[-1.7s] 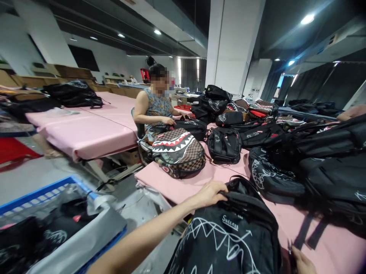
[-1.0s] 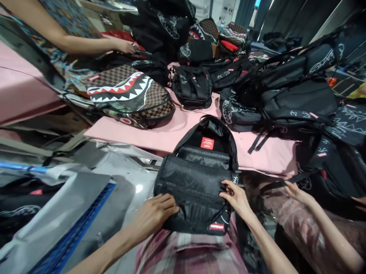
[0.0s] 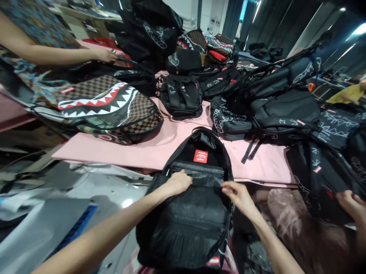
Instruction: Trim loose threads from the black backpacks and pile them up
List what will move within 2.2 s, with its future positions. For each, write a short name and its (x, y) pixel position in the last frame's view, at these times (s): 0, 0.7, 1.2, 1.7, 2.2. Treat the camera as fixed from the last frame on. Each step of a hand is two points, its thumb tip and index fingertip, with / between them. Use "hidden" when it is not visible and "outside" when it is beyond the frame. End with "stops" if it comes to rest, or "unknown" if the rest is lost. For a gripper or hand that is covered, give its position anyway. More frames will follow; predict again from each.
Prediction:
black backpack with white Success doodle print: (190, 205) (187, 206) (189, 194) (189, 197) (192, 196)
left hand: (190, 183)/(188, 187) (166, 178)/(164, 168) (181, 172)/(180, 173) (197, 179)/(199, 170) (198, 178)/(201, 173)
right hand: (221, 188)/(217, 188) (212, 173)/(209, 171) (208, 164)/(206, 163) (237, 171)/(236, 166) (238, 196)/(233, 188)

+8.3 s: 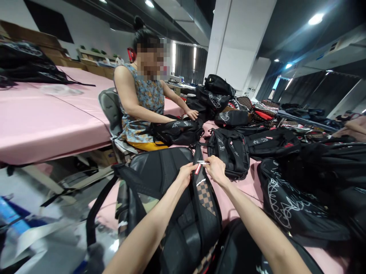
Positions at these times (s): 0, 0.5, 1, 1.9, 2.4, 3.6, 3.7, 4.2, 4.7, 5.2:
black backpack with white Success doodle print: (252, 253) (252, 253) (213, 235) outside outside outside outside outside hidden hidden
small thread snips: (205, 163) (204, 163) (236, 224) hidden hidden hidden hidden hidden hidden hidden
brown checkered shark-mouth backpack: (169, 205) (168, 206) (159, 207) stops
left hand: (200, 165)/(199, 164) (200, 166)/(200, 165) (188, 185)/(186, 173) outside outside outside outside unknown
right hand: (205, 164)/(204, 162) (204, 165)/(203, 163) (272, 196)/(272, 192) unknown

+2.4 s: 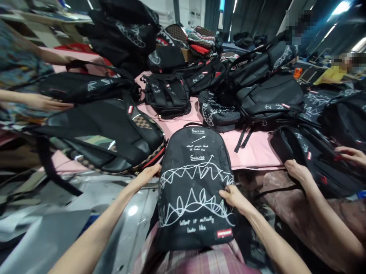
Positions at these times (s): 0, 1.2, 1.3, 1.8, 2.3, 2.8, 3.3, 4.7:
black backpack with white Success doodle print: (196, 186) (199, 184) (199, 188) (182, 188) (193, 193) (190, 199) (195, 191) hidden
small thread snips: (226, 189) (233, 181) (236, 184) (238, 174) (216, 193) (206, 209) (213, 216) hidden
left hand: (163, 168)/(163, 174) (171, 150)/(170, 158) (170, 160)/(167, 169) (165, 156)/(158, 158) (199, 185)/(202, 166) (193, 177)/(198, 159) (185, 229)/(186, 229) unknown
right hand: (219, 192)/(225, 194) (226, 182)/(234, 187) (228, 183)/(235, 189) (231, 175)/(228, 177) (212, 192)/(204, 187) (195, 219)/(199, 219) (209, 218)/(206, 219) unknown

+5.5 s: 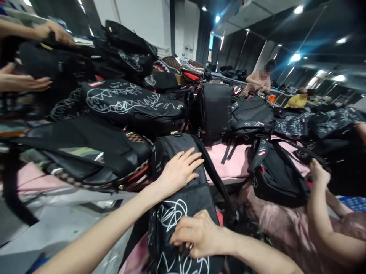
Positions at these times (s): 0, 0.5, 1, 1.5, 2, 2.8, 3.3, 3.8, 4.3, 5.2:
black backpack with white Success doodle print: (183, 202) (185, 200) (186, 190) (185, 205) (177, 204) (175, 198) (191, 164) (195, 154) (195, 155) (198, 166)
small thread snips: (185, 250) (198, 195) (201, 194) (205, 206) (197, 205) (186, 204) (200, 176) (220, 135) (226, 132) (223, 139)
left hand: (193, 171)/(198, 161) (189, 182)/(196, 164) (191, 183)/(203, 163) (186, 212)/(182, 201) (163, 231)/(171, 230) unknown
right hand: (192, 241)/(176, 239) (197, 194)/(193, 189) (202, 197)/(196, 198) (196, 210)/(197, 205) (194, 224)/(192, 227) (188, 199)/(179, 198) (199, 224)/(192, 222) (217, 137)/(219, 131) (225, 128)/(222, 132) (222, 137)/(220, 139)

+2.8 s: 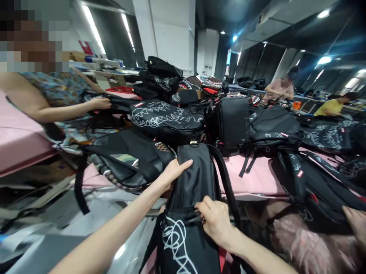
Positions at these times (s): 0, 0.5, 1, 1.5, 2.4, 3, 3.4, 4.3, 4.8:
black backpack with white Success doodle print: (192, 209) (209, 177) (212, 167) (212, 169) (216, 180) (225, 170) (230, 169) (223, 168) (221, 172)
small thread snips: (202, 217) (216, 189) (237, 151) (243, 148) (240, 155) (268, 143) (272, 148) (240, 124) hidden
right hand: (204, 213)/(195, 210) (215, 242)/(208, 238) (234, 153)/(236, 147) (242, 144)/(239, 148) (239, 153)/(237, 155) (264, 138)/(267, 143) (271, 147)/(273, 152) (234, 128)/(231, 129) (224, 120)/(233, 129)

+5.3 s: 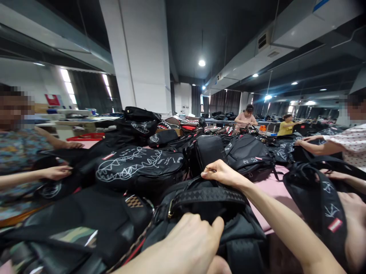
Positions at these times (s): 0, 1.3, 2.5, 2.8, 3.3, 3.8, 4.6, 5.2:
black backpack with white Success doodle print: (209, 232) (202, 233) (192, 218) (192, 215) (198, 224) outside (182, 270) outside
small thread snips: hidden hidden (254, 169) (232, 197) (238, 196) (233, 182) (204, 226) (183, 227)
left hand: (223, 267)/(213, 239) (196, 176)/(185, 184) (187, 158)/(182, 167) (194, 161)/(189, 170) (178, 222)/(179, 212) (171, 194)/(174, 191) (168, 238)/(180, 246) (158, 245)/(163, 250)
right hand: (199, 175)/(206, 181) (204, 175)/(199, 170) (229, 175)/(228, 160) (217, 199)/(221, 181) (223, 195)/(223, 194) (220, 183)/(221, 188) (199, 229)/(203, 221) (181, 234)/(179, 228)

